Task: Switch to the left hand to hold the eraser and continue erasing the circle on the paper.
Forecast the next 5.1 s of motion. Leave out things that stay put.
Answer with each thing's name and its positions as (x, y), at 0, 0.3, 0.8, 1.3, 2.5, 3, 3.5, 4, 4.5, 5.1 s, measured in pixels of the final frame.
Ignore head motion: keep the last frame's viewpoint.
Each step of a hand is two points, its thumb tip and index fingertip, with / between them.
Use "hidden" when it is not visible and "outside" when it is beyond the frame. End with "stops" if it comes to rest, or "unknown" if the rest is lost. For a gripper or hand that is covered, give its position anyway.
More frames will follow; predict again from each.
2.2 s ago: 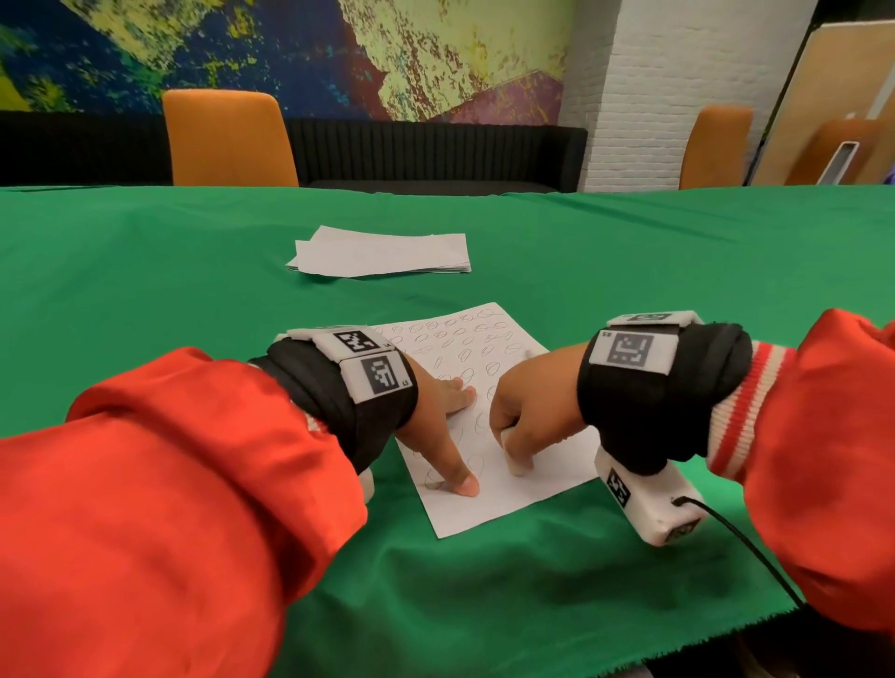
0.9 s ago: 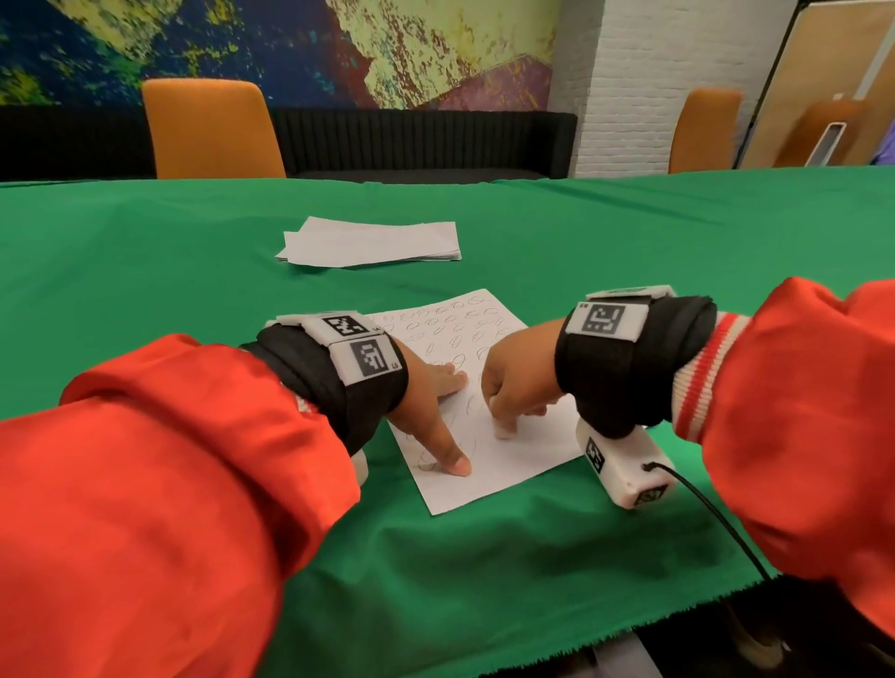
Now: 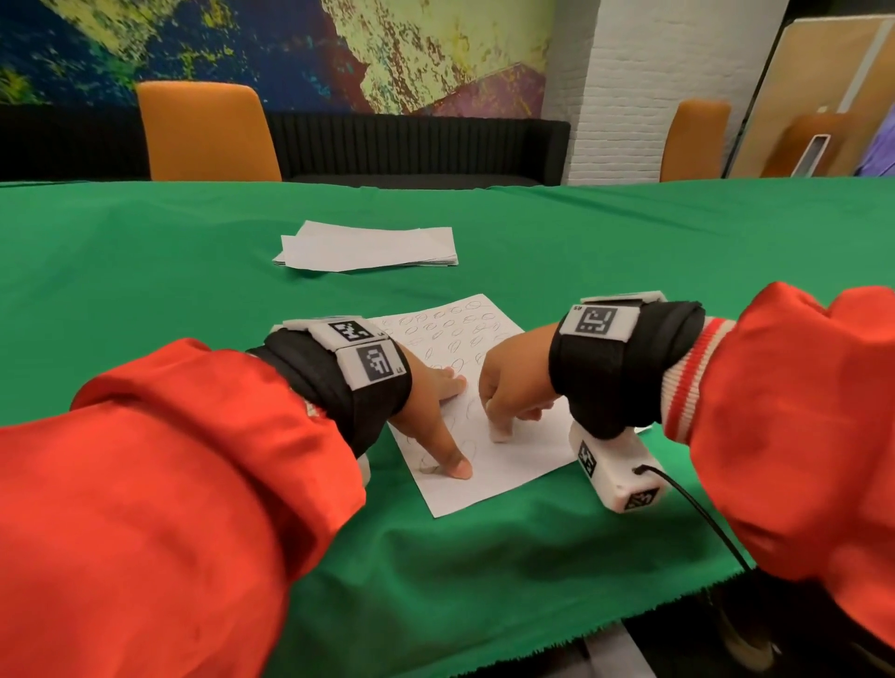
white rectangular eraser: (499, 429) (497, 444) (499, 422) (501, 443) (496, 447) (504, 437) (501, 435) (491, 448) (495, 424) (487, 432)
left hand: (468, 466)/(465, 371) (468, 469)/(466, 374) (470, 466)/(466, 371) (470, 470)/(466, 371) (468, 468)/(466, 371) (469, 467)/(467, 370) (468, 468)/(466, 371) (467, 468)/(468, 375) (464, 478)/(466, 377) (451, 482)/(468, 374)
right hand: (493, 433)/(509, 427) (488, 440)/(503, 436) (490, 422)/(507, 421) (497, 440)/(510, 438) (486, 449)/(503, 445) (494, 441)/(510, 437) (492, 435)/(507, 433) (483, 448)/(499, 441) (483, 431)/(501, 426) (479, 415)/(496, 415)

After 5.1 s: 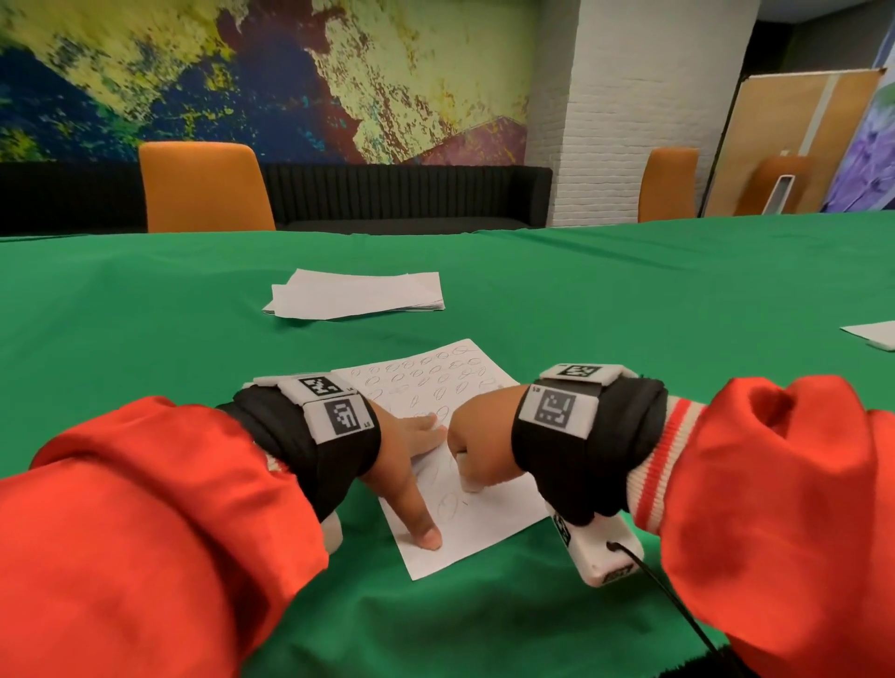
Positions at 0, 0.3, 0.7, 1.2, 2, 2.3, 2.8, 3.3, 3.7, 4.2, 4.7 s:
white rectangular eraser: (470, 484) (470, 478) (462, 480) (450, 511) (464, 483) (460, 488) (445, 505) (447, 477) (447, 478) (441, 513) (443, 476)
left hand: (434, 537)/(452, 423) (427, 541)/(445, 425) (431, 542)/(451, 435) (433, 539)/(454, 452) (429, 542)/(447, 428) (428, 542)/(448, 432) (430, 532)/(454, 455) (435, 531)/(456, 443) (433, 528)/(458, 447) (434, 529)/(461, 463) (431, 534)/(457, 447)
right hand: (462, 466)/(478, 465) (462, 467)/(474, 470) (452, 483)/(465, 478) (438, 516)/(458, 506) (450, 491)/(474, 486) (446, 497)/(467, 492) (434, 509)/(452, 499) (435, 486)/(453, 479) (434, 486)/(452, 478) (430, 521)/(454, 506) (430, 482)/(446, 474)

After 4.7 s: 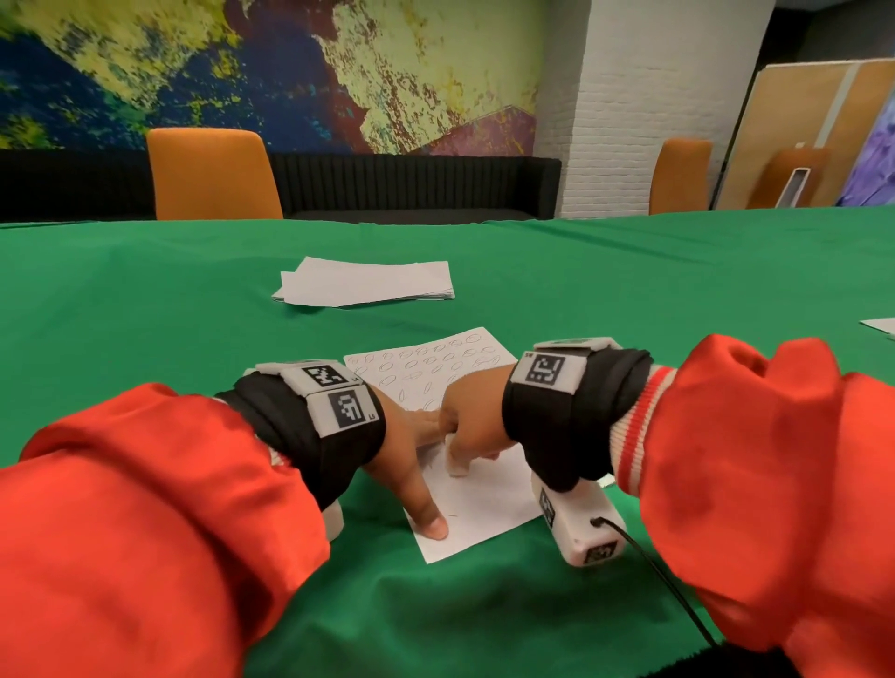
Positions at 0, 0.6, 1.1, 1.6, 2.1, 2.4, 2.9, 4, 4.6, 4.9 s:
white rectangular eraser: (456, 461) (475, 488) (496, 484) (505, 453) (549, 322) (461, 401) (539, 380) (541, 418) (544, 418) (637, 391)
left hand: (444, 518)/(469, 434) (440, 527)/(460, 422) (438, 523)/(453, 408) (437, 524)/(455, 410) (417, 521)/(405, 415) (426, 536)/(406, 422) (420, 532)/(395, 418) stops
right hand: (443, 468)/(459, 459) (462, 492)/(485, 488) (483, 486)/(499, 488) (496, 446)/(504, 454) (550, 319)/(525, 317) (459, 398)/(437, 411) (533, 380)/(510, 376) (537, 421)/(527, 420) (537, 417)/(522, 419) (630, 388)/(602, 384)

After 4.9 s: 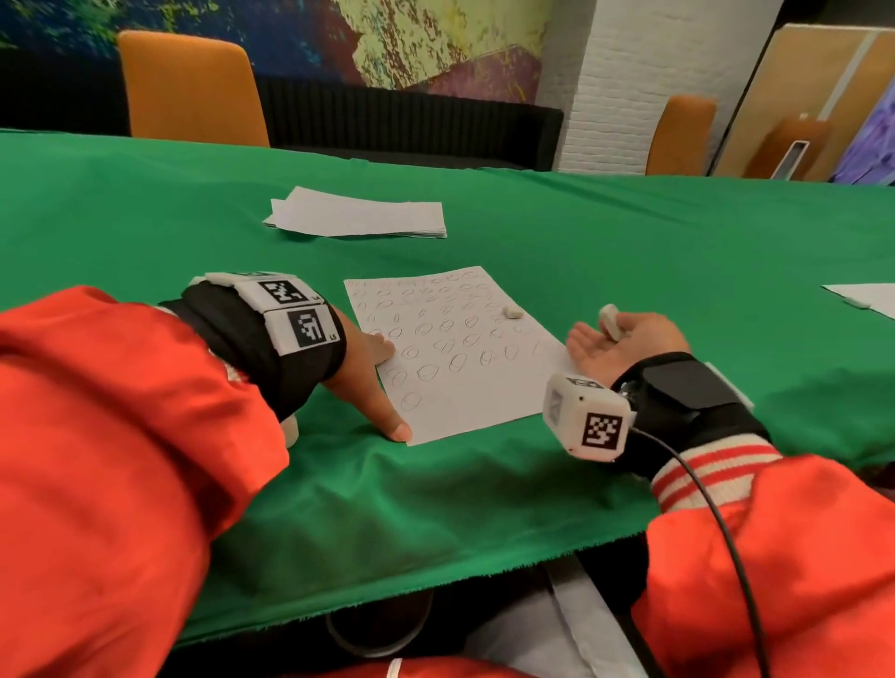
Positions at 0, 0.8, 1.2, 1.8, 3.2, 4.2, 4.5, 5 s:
white rectangular eraser: (611, 322) (499, 326) (551, 327) (465, 366) (455, 395) (466, 397) (474, 393) (475, 409)
left hand: (404, 429)/(382, 339) (404, 428)/(381, 340) (404, 429)/(385, 338) (415, 419)/(420, 341) (432, 440)/(439, 357) stops
right hand: (605, 318)/(580, 316) (495, 326)/(489, 326) (547, 326)/(529, 325) (458, 366)/(471, 374) (436, 384)/(444, 387) (448, 387)/(451, 391) (454, 386)/(458, 388) (461, 404)/(462, 402)

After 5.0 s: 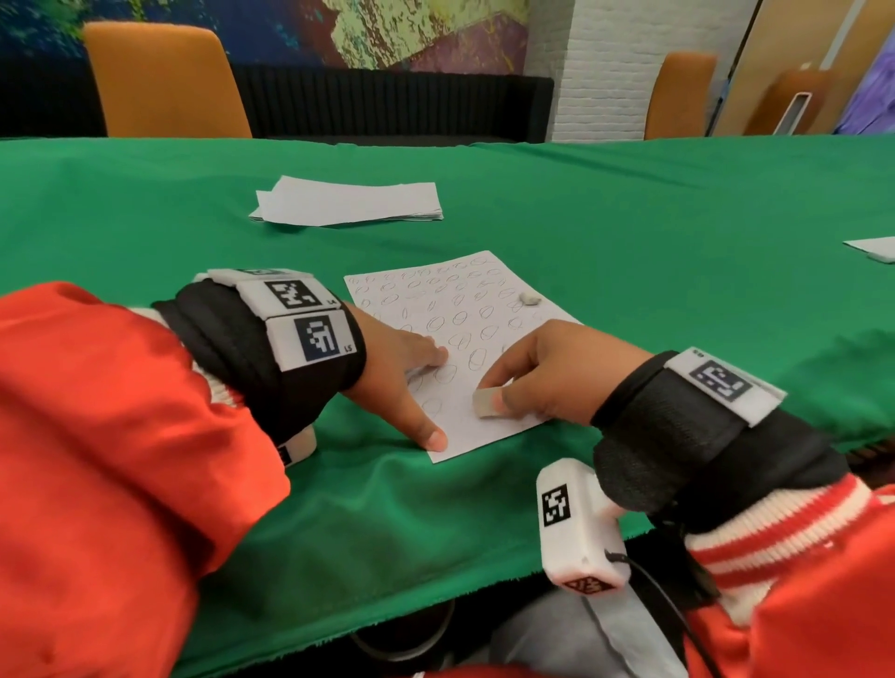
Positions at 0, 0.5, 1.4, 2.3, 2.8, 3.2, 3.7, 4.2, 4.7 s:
white rectangular eraser: (489, 403) (489, 414) (508, 395) (481, 376) (479, 374) (477, 374) (445, 380) (426, 399) (435, 388)
left hand: (443, 441)/(443, 348) (442, 441)/(442, 350) (443, 437)/(443, 346) (442, 436)/(444, 340) (434, 439)/(439, 328) (423, 433)/(417, 339) (425, 435)/(416, 339) stops
right hand: (474, 398)/(475, 396) (478, 405)/(470, 403) (494, 390)/(484, 387) (468, 367)/(480, 368) (464, 370)/(476, 371) (465, 372)/(475, 371) (437, 371)/(440, 370) (419, 388)/(419, 391) (429, 376)/(424, 376)

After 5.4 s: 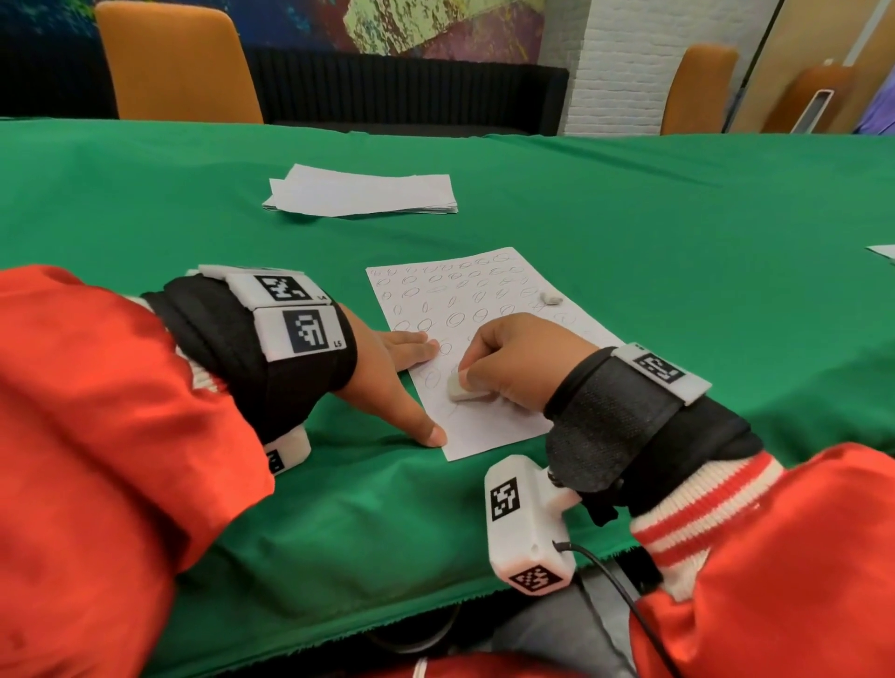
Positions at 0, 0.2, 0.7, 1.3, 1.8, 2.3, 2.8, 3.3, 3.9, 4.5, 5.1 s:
white rectangular eraser: (466, 387) (465, 403) (474, 386) (466, 400) (455, 406) (465, 398) (449, 408) (486, 330) (477, 369) (522, 334) (609, 308)
left hand: (440, 440)/(431, 340) (438, 440)/(430, 341) (438, 442)/(431, 341) (439, 438)/(431, 340) (441, 437)/(430, 338) (441, 435)/(432, 338) (438, 439)/(432, 339) (441, 429)/(435, 336) (447, 442)/(412, 331) stops
right hand: (461, 379)/(456, 378) (462, 393)/(457, 394) (469, 376)/(466, 375) (456, 395)/(458, 394) (451, 400)/(450, 400) (454, 393)/(456, 394) (442, 397)/(438, 397) (489, 329)/(478, 324) (461, 361)/(451, 379) (513, 327)/(489, 326) (598, 303)/(577, 294)

